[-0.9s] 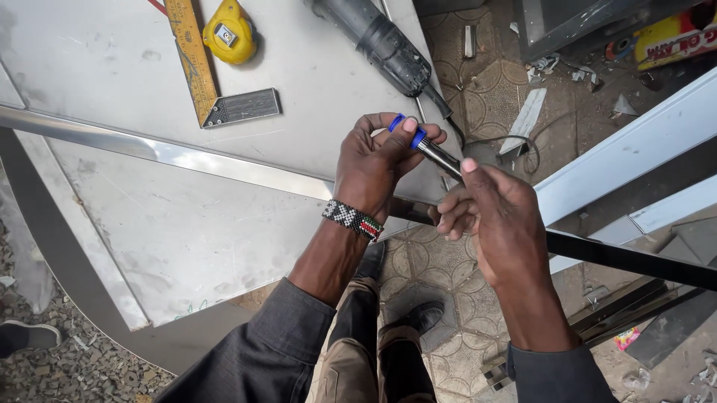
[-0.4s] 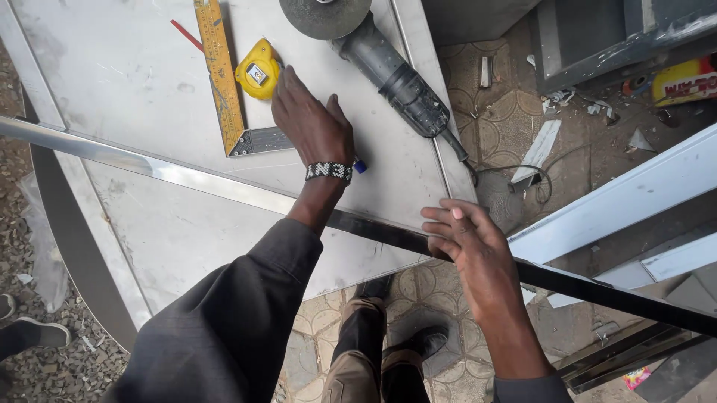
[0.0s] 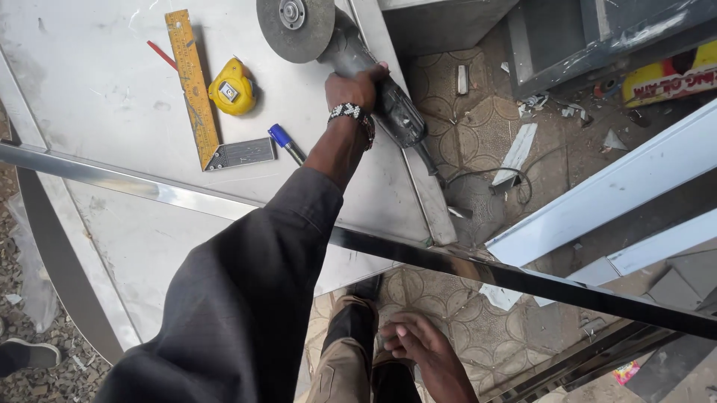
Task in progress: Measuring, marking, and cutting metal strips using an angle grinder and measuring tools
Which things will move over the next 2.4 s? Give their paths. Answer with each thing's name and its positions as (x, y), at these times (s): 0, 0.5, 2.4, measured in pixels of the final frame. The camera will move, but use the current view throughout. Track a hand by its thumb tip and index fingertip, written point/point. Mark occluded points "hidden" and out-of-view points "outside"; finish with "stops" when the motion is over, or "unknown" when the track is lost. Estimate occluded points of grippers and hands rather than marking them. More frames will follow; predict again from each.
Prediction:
dark gray angle grinder: (353, 63) (528, 188) hidden
left hand: (389, 71)/(363, 82) (540, 218)/(520, 186) outside
right hand: (402, 327)/(390, 324) (521, 283)/(525, 259) unknown

